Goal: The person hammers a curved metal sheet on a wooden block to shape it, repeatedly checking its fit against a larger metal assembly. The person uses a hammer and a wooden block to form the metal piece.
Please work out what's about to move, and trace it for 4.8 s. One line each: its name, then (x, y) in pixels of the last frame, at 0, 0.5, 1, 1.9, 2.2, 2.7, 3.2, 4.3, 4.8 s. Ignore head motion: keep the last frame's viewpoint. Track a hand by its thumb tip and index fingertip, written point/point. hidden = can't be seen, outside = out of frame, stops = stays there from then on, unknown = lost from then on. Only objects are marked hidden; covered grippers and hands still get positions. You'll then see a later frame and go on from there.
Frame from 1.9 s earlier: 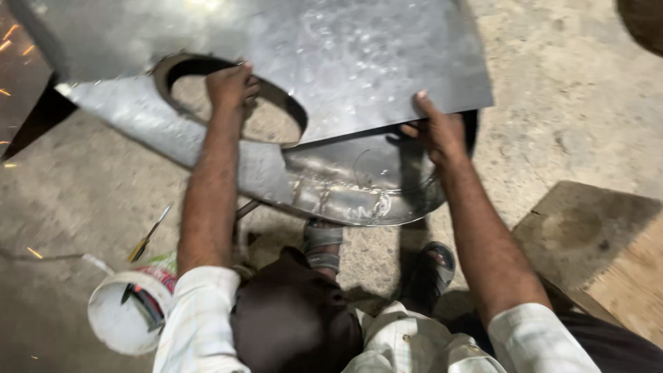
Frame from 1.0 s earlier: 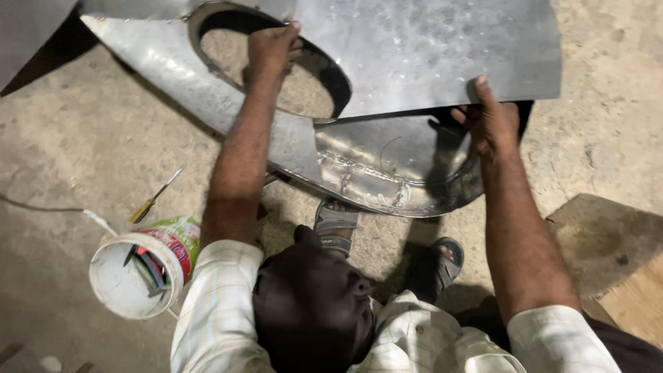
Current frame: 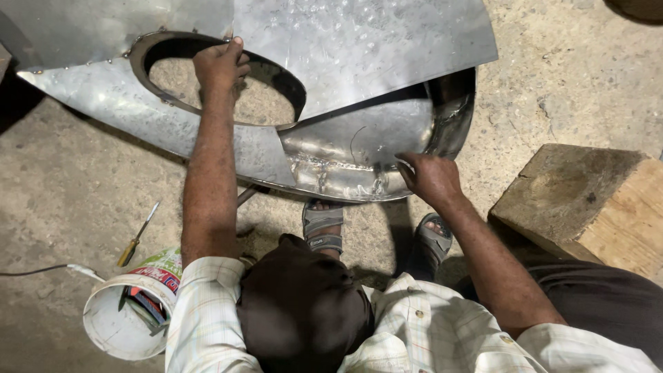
curved fan-shaped metal sheet: (357, 36) (358, 37) (359, 38) (364, 48) (364, 50) (360, 46) (360, 45) (359, 13) (357, 8)
left hand: (239, 34)/(238, 42) (239, 36)/(240, 46) (239, 34)/(239, 43) (239, 31)/(241, 42) (239, 30)/(239, 39) (239, 29)/(243, 43) (239, 32)/(241, 44) (239, 28)/(239, 41) (235, 20)/(238, 34)
right hand: (395, 165)/(397, 156) (394, 163)/(396, 159) (396, 162)/(397, 158) (395, 159)/(399, 156) (394, 159)/(398, 155) (393, 158)/(397, 157) (395, 158)/(397, 156) (425, 65)/(432, 63) (422, 74)/(426, 74)

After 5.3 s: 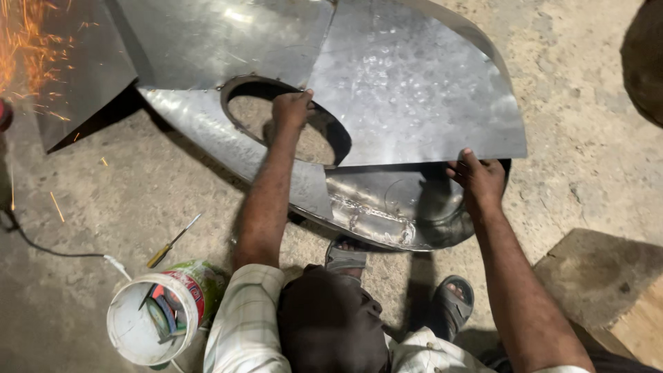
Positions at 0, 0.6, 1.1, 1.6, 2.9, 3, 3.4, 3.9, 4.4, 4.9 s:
curved fan-shaped metal sheet: (412, 88) (409, 101) (411, 104) (412, 107) (412, 95) (412, 96) (413, 93) (411, 97) (467, 117) outside
left hand: (314, 83)/(311, 88) (317, 85)/(316, 95) (314, 91)/(312, 99) (315, 89)/(312, 96) (321, 86)/(314, 95) (317, 88)/(312, 96) (318, 86)/(314, 95) (316, 91)/(313, 101) (331, 118)/(328, 80) outside
right hand: (468, 145)/(462, 151) (463, 177)/(469, 169) (480, 159)/(474, 163) (481, 154)/(474, 160) (508, 146)/(485, 150) (504, 146)/(486, 151) (484, 143)/(467, 157) (459, 144)/(449, 144) (517, 170)/(506, 173) outside

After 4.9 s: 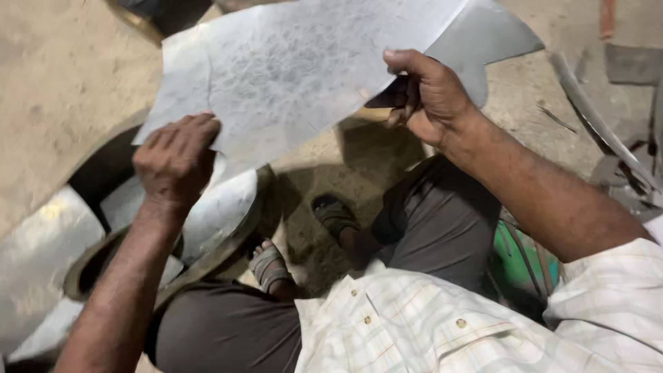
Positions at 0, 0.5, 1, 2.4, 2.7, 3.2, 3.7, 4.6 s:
curved fan-shaped metal sheet: (290, 75) (340, 130) (352, 137) (348, 145) (342, 150) (337, 150) (342, 136) (344, 128)
hammer with short dark wooden handle: hidden (471, 158) (456, 147) outside (388, 73) (393, 56) (386, 54) hidden
left hand: (208, 127)/(211, 127) (291, 105)/(278, 131) (297, 117)/(298, 144) (292, 120)/(294, 150) (290, 124)/(294, 154) (278, 142)/(291, 173) (285, 119)/(296, 148) (311, 133)/(293, 143)
right hand: (393, 49)/(386, 64) (480, 157)/(484, 151) (444, 157)/(444, 163) (429, 51)/(434, 54) (403, 83)/(411, 72) (403, 89)/(410, 84) (399, 92)/(407, 84) (454, 198)/(465, 191)

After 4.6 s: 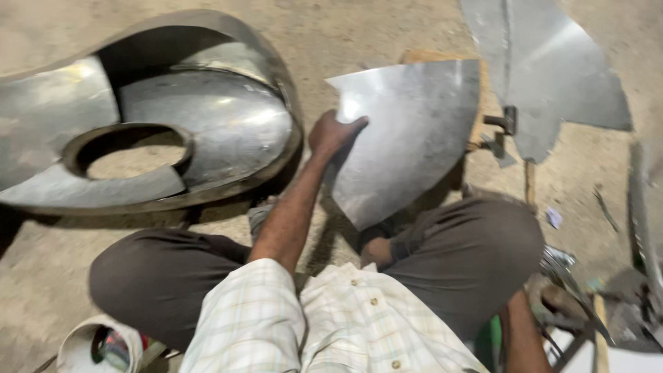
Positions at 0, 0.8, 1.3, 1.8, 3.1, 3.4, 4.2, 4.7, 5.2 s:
curved fan-shaped metal sheet: (404, 130) (267, 69) (173, 65) (191, 66) (182, 78) (183, 78) (204, 74) stops
left hand: (369, 120)/(344, 120) (159, 95)/(122, 90) (129, 140)/(128, 130) (130, 134)/(135, 144) (121, 114)/(131, 127) (119, 119)/(130, 125) (126, 116)/(137, 123) stops
right hand: (476, 245)/(488, 242) (364, 72)/(296, 53) (228, 94)/(229, 92) (206, 94)/(212, 97) (208, 105)/(216, 104) (216, 104)/(222, 116) (216, 93)/(224, 87) (217, 96)/(226, 93) (216, 95)/(225, 95)

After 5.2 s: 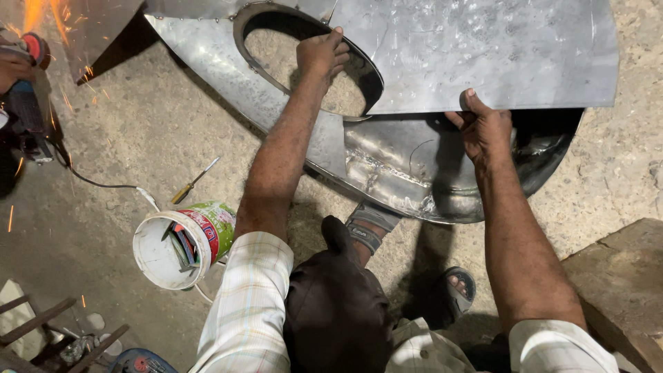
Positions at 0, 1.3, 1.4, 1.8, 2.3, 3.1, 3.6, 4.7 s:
curved fan-shaped metal sheet: (479, 39) (477, 52) (477, 49) (477, 43) (477, 40) (466, 45) (468, 48) (494, 42)
left hand: (342, 21)/(340, 31) (341, 31)/(338, 35) (340, 31)/(328, 30) (323, 22)/(319, 17) (330, 19)/(330, 23) (333, 17)/(334, 24) (329, 24)/(331, 29) (288, 52)/(294, 46)
right hand: (470, 87)/(474, 84) (467, 93)/(466, 97) (468, 96)/(468, 96) (471, 94)/(472, 94) (467, 93)/(471, 92) (466, 93)/(465, 97) (465, 91)/(465, 97) (528, 238)/(523, 209)

